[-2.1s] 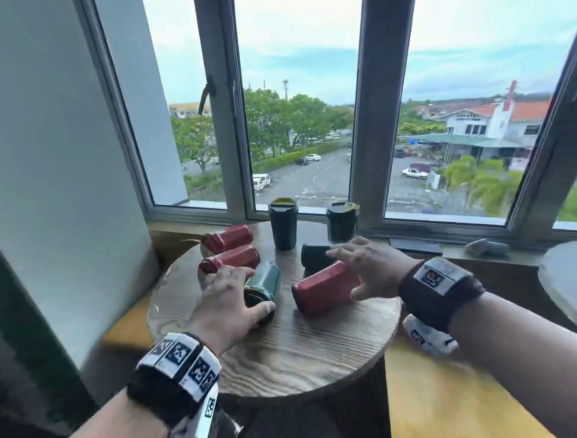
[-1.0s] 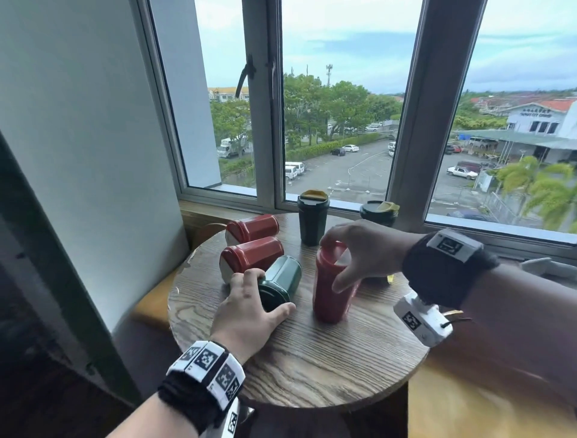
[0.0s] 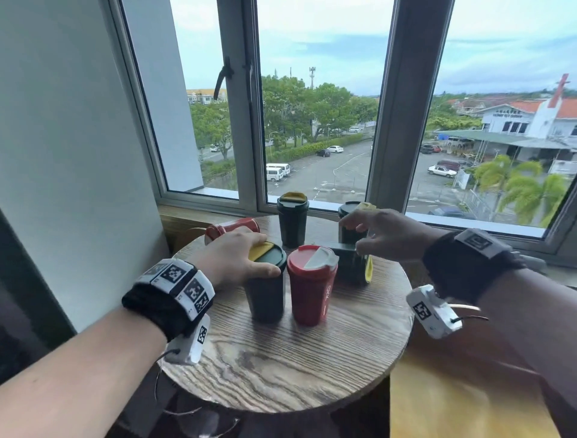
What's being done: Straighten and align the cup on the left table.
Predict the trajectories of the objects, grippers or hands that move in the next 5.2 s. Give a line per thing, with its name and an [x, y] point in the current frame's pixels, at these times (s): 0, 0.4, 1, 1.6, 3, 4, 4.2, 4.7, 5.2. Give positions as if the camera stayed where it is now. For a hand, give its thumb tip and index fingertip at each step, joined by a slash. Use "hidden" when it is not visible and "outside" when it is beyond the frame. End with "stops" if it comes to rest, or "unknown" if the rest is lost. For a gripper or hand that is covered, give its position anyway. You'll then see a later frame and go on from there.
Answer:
green cup with yellow flap: [349, 266] [349, 260] [330, 244] stops
red cup with white flap: hidden hidden hidden [227, 263] [278, 234] stops
red cup with white flap: [233, 229] [233, 229] [233, 229] [233, 229] hidden [225, 232] [226, 242] stops
left hand: [282, 270]/[265, 235] [283, 273]/[271, 235] [283, 274]/[271, 236] [228, 265]/[209, 239] [289, 227]/[284, 210] [242, 227]/[233, 205] [245, 240]/[242, 215] [247, 243]/[243, 215] [238, 236]/[224, 214]
right hand: [353, 248]/[339, 224] [352, 282]/[358, 241] [328, 251]/[325, 220] [324, 246]/[320, 222] [323, 249]/[321, 223] [322, 249]/[320, 223] [322, 249]/[320, 222] [301, 220]/[305, 202] [269, 237]/[259, 213]

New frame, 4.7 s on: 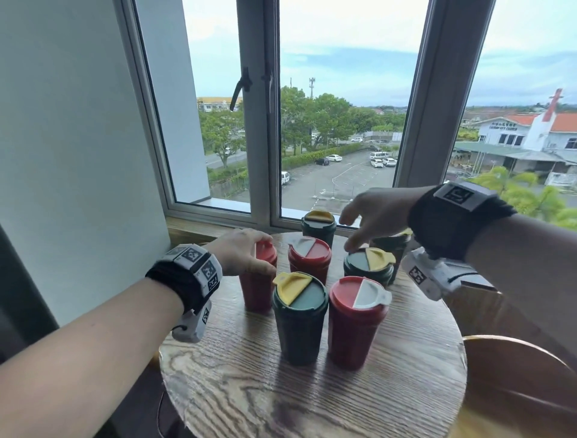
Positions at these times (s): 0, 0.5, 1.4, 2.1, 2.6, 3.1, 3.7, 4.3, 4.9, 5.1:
green cup with yellow flap: [369, 268] [369, 268] [369, 268] [369, 268] [369, 268] [369, 268] [367, 269] [364, 269] [401, 294] [402, 295]
red cup with white flap: [309, 258] [309, 260] [315, 261] [322, 260] [324, 259] [326, 252] stops
red cup with white flap: [258, 277] [257, 275] [257, 275] [270, 270] [281, 263] [287, 250] stops
left hand: [278, 270]/[269, 237] [267, 262]/[248, 235] [261, 269]/[253, 242] [275, 264]/[269, 236] [287, 259]/[279, 242] [293, 252]/[278, 222] [310, 319]/[315, 263] [309, 322]/[306, 263] stops
right hand: [343, 249]/[342, 226] [303, 266]/[289, 236] [303, 244]/[323, 238] [319, 265]/[327, 244] [321, 263]/[323, 240] [327, 245]/[333, 224] [344, 332]/[352, 290] [372, 282]/[369, 252] [408, 295]/[401, 265] [411, 291]/[398, 251]

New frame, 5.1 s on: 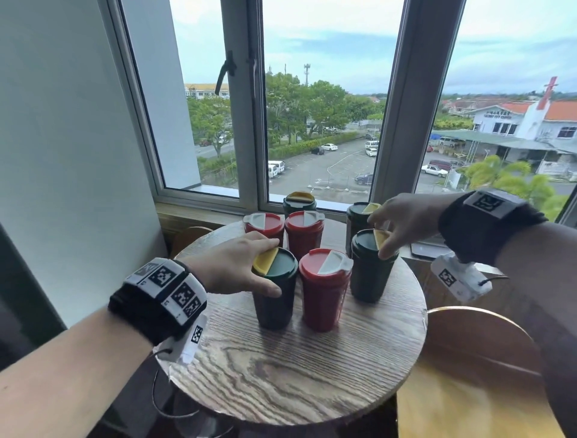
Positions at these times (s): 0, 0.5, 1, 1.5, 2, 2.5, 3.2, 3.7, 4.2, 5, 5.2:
red cup with white flap: [324, 289] [322, 290] [313, 266] [312, 265] [310, 251] stops
green cup with yellow flap: [274, 288] [275, 285] [272, 268] [270, 268] [269, 249] stops
green cup with yellow flap: [371, 266] [367, 274] [367, 274] [367, 274] [380, 264] [379, 264] [361, 293] [270, 312] [260, 315] [265, 307] [269, 310]
green cup with yellow flap: [361, 221] [361, 221] [361, 221] [378, 218] [388, 215] [397, 213] [422, 280] [352, 319] [332, 317] [333, 312] [332, 311]
left hand: [282, 289]/[278, 236] [281, 286]/[273, 238] [284, 264]/[265, 229] [284, 260]/[263, 226] [383, 256]/[362, 219] [400, 261]/[361, 236] [384, 294]/[354, 238] [285, 314]/[265, 260] [253, 298]/[268, 275] [282, 298]/[254, 274] [262, 298]/[269, 275]
right hand: [376, 259]/[368, 225] [315, 294]/[329, 265] [311, 264]/[307, 238] [315, 253]/[311, 222] [381, 216]/[381, 201] [363, 223]/[369, 206] [383, 268]/[373, 243] [341, 303]/[325, 261] [332, 306]/[317, 263] [329, 309]/[317, 265] [333, 305]/[317, 261]

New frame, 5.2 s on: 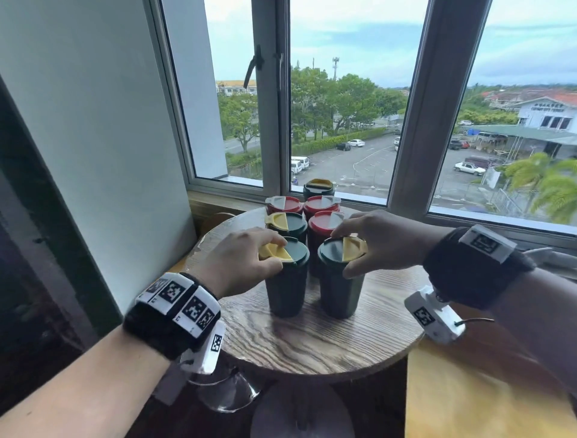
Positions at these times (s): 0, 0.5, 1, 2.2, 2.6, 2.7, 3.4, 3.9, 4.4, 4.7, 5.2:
green cup with yellow flap: [318, 188] [318, 188] [318, 188] [318, 192] [304, 190] stops
left hand: [279, 262]/[286, 246] [294, 270]/[293, 242] [294, 257]/[290, 239] [285, 209]/[283, 199] [285, 209]/[284, 199] [285, 209]/[284, 199] [287, 209]/[283, 199] [285, 220]/[284, 209] [290, 228]/[283, 210] [284, 225]/[282, 209] [289, 266]/[276, 231]
right hand: [342, 274]/[331, 237] [336, 275]/[328, 235] [336, 260]/[329, 230] [324, 181]/[317, 183] [310, 177]/[304, 179] [308, 181]/[301, 181] [311, 180]/[303, 178] [331, 205]/[328, 198] [328, 231]/[329, 217] [331, 222]/[330, 208] [345, 264]/[339, 239]

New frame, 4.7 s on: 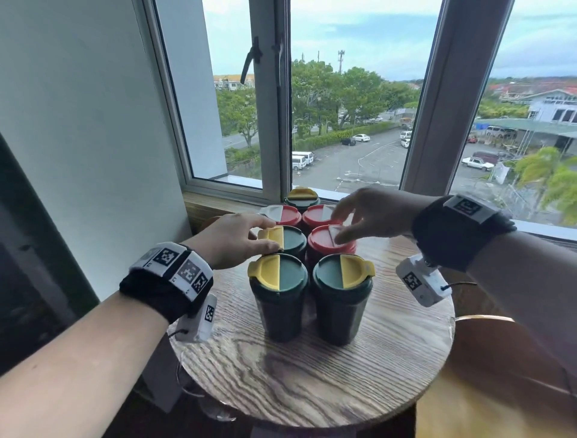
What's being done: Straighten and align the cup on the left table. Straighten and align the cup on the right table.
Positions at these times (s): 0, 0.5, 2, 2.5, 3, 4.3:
left hand: [279, 243]/[277, 223] [282, 298]/[269, 251] [278, 212]/[267, 197] [257, 285]/[258, 271] unknown
right hand: [333, 241]/[332, 222] [349, 300]/[342, 263] [335, 211]/[329, 209] [420, 304]/[414, 285] unknown

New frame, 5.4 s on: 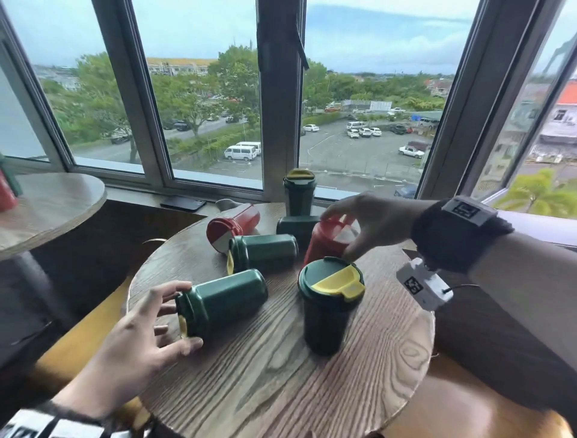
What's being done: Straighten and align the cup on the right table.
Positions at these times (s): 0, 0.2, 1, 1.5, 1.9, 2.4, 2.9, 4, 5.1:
green cup with yellow flap: [222, 303] [222, 302] [272, 277] stops
red cup with white flap: [329, 242] [319, 243] [323, 242] [325, 245] [324, 249] [326, 249] stops
green cup with yellow flap: [261, 254] [261, 254] [261, 254] [261, 254] [246, 257] [246, 258] [244, 241] [244, 246] [244, 246]
green cup with yellow flap: [298, 228] [298, 228] [298, 228] [298, 228] [298, 228] [298, 228] [298, 228] [319, 212] [321, 212]
red cup with white flap: [233, 226] [233, 226] [233, 226] [233, 226] [233, 226] [233, 226] [233, 226] [233, 226] [248, 202]
left hand: [198, 350]/[194, 294] [198, 350]/[195, 295] [288, 267]/[274, 230] [236, 249]/[243, 226] [243, 268]/[246, 236] [244, 274]/[243, 237] [248, 232]/[251, 205] [235, 195]/[234, 199] [272, 195]/[250, 188]
right hand: [343, 262]/[323, 227] [323, 260]/[309, 229] [321, 244]/[309, 223] [320, 245]/[308, 220] [318, 246]/[305, 221] [323, 246]/[308, 221] [322, 243]/[308, 220] [324, 218]/[316, 196] [317, 218]/[310, 200]

